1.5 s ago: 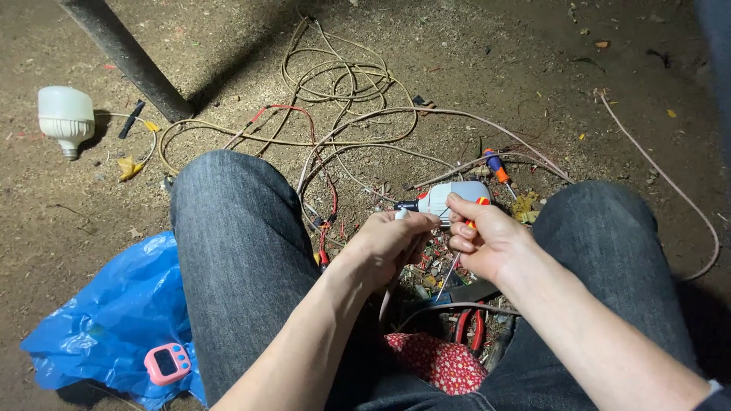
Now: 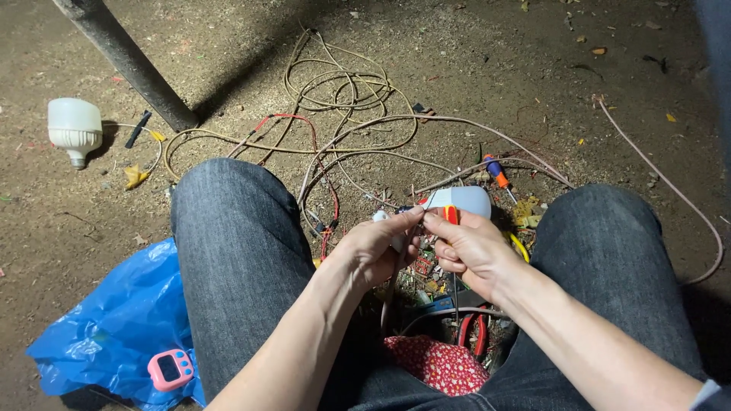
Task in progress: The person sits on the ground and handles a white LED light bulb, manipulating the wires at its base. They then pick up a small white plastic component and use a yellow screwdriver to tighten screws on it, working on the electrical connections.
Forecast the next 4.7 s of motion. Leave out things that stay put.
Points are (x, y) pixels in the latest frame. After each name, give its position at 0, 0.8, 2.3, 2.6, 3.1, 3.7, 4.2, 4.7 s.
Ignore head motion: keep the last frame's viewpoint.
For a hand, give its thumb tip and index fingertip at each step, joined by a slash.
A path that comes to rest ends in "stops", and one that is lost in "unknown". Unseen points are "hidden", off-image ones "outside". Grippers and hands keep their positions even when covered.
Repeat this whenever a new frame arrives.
red and yellow screwdriver: (452, 221) (452, 222) (457, 244) (455, 243) (459, 238) (463, 240) (452, 238) (456, 226)
small white plastic plug: (395, 237) (397, 241) (402, 245) (401, 244) (401, 242) (391, 217) stops
left hand: (423, 209)/(415, 220) (419, 217)/(425, 218) (435, 227)/(430, 233) (433, 223)/(430, 230) (430, 220)/(438, 223) (427, 216)/(426, 220) (423, 210)/(425, 214) (424, 207)/(430, 211)
right hand: (420, 215)/(426, 219) (431, 214)/(428, 219) (440, 229)/(441, 231) (438, 229)/(441, 230) (439, 219)/(440, 224) (440, 215)/(436, 218) (433, 208)/(432, 222) (442, 199)/(439, 209)

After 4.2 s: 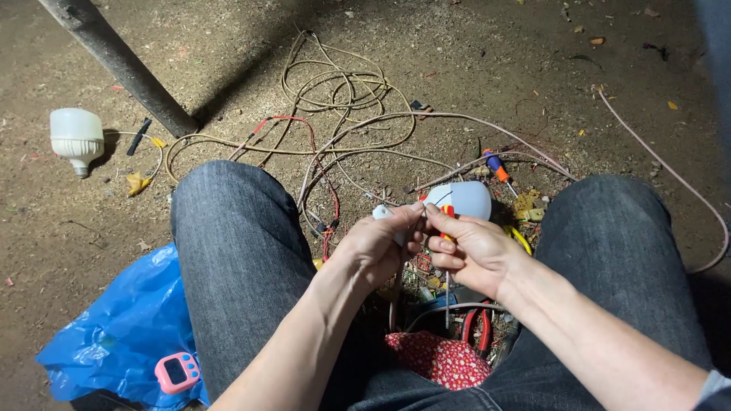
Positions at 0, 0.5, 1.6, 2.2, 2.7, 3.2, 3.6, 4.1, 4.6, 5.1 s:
red and yellow screwdriver: (448, 235) (452, 223) (465, 205) (466, 203) (461, 234) (454, 243) (457, 217) (458, 216) stops
small white plastic plug: (384, 215) (387, 213) (396, 240) (399, 241) (385, 214) (390, 216) (386, 215) (393, 243) (392, 245) (387, 241)
pinkish electrical cable: (399, 280) (402, 275) (404, 263) (408, 263) (385, 289) (377, 294) (387, 287) (391, 280) (393, 279) (379, 286)
left hand: (419, 208)/(421, 211) (419, 204)/(425, 209) (419, 213)/(425, 218) (421, 215)/(426, 225) (426, 212)/(421, 211) (427, 218)/(421, 214) (423, 217)/(420, 216) (419, 217)/(423, 227) (416, 223)/(422, 229) (415, 225)/(408, 228)
right hand: (428, 206)/(428, 219) (437, 196)/(434, 206) (430, 202)/(435, 208) (432, 199)/(436, 201) (435, 202)/(437, 209) (422, 208)/(431, 221) (426, 216)/(437, 224) (430, 217)/(429, 223) (432, 215)/(435, 210) (434, 206)/(431, 212)

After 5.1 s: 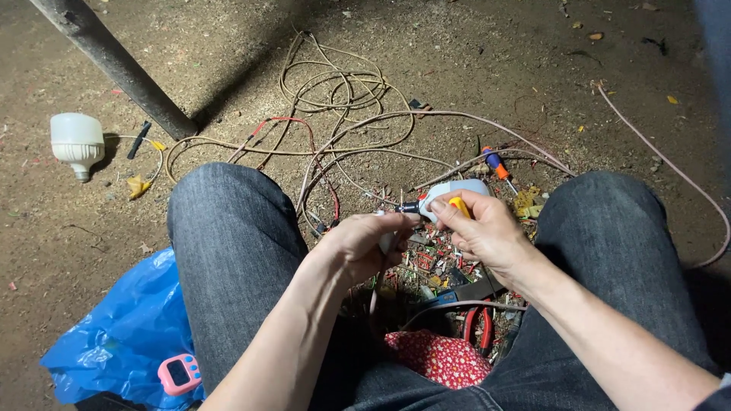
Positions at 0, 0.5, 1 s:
red and yellow screwdriver: (459, 208) (454, 210) (457, 227)
small white plastic plug: (386, 240) (388, 216) (403, 217)
pinkish electrical cable: (378, 285) (372, 288) (381, 306)
left hand: (413, 223)/(407, 226) (422, 223)/(413, 223) (422, 215)/(419, 212)

